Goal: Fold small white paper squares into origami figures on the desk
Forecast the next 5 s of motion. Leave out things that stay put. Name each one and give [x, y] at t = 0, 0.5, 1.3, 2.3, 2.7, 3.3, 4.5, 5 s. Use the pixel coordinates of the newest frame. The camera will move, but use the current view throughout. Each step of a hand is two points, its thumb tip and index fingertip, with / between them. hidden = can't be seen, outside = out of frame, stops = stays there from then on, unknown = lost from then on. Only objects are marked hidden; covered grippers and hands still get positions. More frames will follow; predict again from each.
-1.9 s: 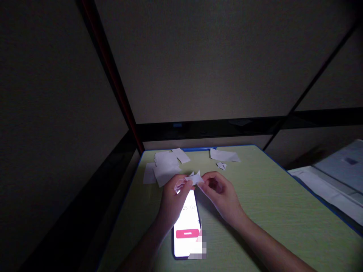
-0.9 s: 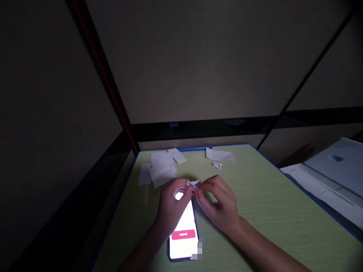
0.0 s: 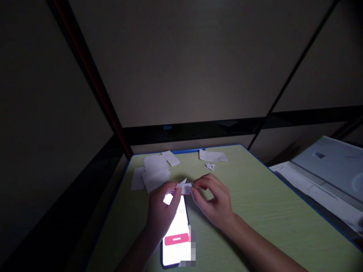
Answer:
small folded white origami paper: [184, 187] [178, 182] [180, 183] [182, 185] [184, 188] [187, 190] [184, 188] [184, 188]
right hand: [194, 189]/[194, 188] [212, 169]/[212, 165] [213, 166]/[212, 166] [189, 189]/[191, 188] [193, 199]/[191, 199] [195, 198]/[193, 196] [193, 196]/[188, 192] [188, 188]/[190, 195]

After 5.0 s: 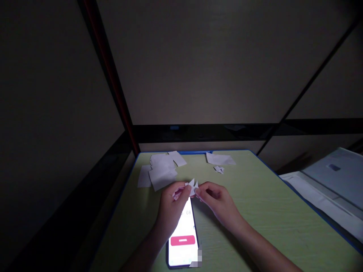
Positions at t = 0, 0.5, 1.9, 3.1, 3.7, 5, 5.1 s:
left hand: [192, 187]/[193, 189] [190, 186]/[191, 187] [188, 191]/[187, 191] [188, 192]/[190, 194] [189, 189]/[192, 191] [195, 194]/[193, 194] [195, 193]/[193, 192]
right hand: [197, 189]/[197, 196] [195, 191]/[196, 200] [199, 191]/[201, 194] [197, 191]/[200, 194] [198, 189]/[201, 193] [199, 188]/[199, 189] [200, 187]/[201, 189]

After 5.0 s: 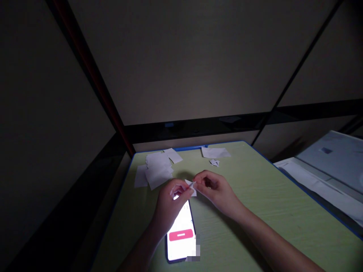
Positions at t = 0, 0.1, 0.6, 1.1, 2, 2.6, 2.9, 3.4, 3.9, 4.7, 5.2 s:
small folded white origami paper: [191, 187] [191, 187] [192, 188] [192, 189] [185, 180] [184, 180] [186, 183] [187, 184] [186, 185] stops
left hand: [191, 189]/[188, 190] [190, 189]/[188, 188] [190, 187]/[190, 187] [190, 187]/[190, 189] [182, 180]/[183, 180] [181, 179]/[183, 182] [184, 180]/[186, 182] [185, 181]/[186, 184] [185, 181]/[184, 179] [185, 181]/[186, 183] [183, 181]/[183, 183]
right hand: [193, 183]/[194, 184] [194, 182]/[196, 184] [195, 182]/[197, 184] [195, 183]/[196, 184] [196, 186]/[192, 179] [194, 193]/[184, 186] [195, 191]/[187, 188] [191, 196]/[186, 189] [192, 190]/[189, 190] [194, 186]/[191, 190] [192, 190]/[189, 188]

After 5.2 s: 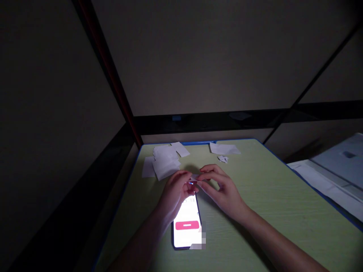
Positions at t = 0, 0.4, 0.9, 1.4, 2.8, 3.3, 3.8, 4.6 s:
left hand: [191, 173]/[190, 175] [194, 175]/[192, 175] [194, 178]/[194, 175] [194, 180]/[193, 170] [194, 178]/[194, 176] [194, 182]/[195, 176] [189, 181]/[192, 175] [197, 180]/[198, 180]
right hand: [200, 183]/[197, 181] [200, 181]/[198, 182] [201, 181]/[199, 183] [200, 181]/[200, 169] [201, 182]/[204, 166] [205, 187]/[202, 187] [206, 180]/[204, 180] [205, 182]/[202, 183]

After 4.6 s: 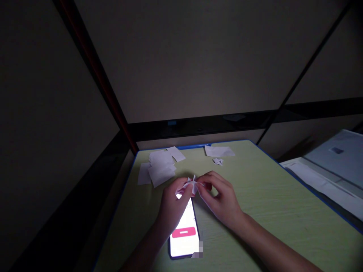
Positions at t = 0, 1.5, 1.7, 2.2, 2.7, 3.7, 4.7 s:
left hand: [192, 186]/[194, 186] [189, 186]/[187, 181] [189, 186]/[187, 182] [186, 181]/[186, 183] [185, 181]/[187, 178] [187, 183]/[189, 177] [187, 181]/[188, 182]
right hand: [200, 187]/[197, 188] [199, 192]/[192, 189] [198, 191]/[192, 189] [195, 192]/[191, 188] [198, 193]/[193, 192] [199, 187]/[196, 184] [199, 180]/[195, 180]

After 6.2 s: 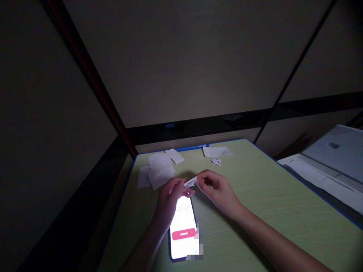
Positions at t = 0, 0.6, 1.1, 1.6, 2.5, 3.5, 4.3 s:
left hand: [184, 182]/[188, 184] [188, 187]/[187, 186] [185, 187]/[185, 179] [186, 186]/[188, 185] [180, 191]/[187, 189] [187, 185]/[191, 187] [187, 185]/[187, 182]
right hand: [197, 182]/[195, 182] [196, 180]/[195, 174] [193, 184]/[195, 176] [193, 184]/[196, 182] [198, 190]/[200, 189] [196, 183]/[198, 183] [196, 188]/[196, 189]

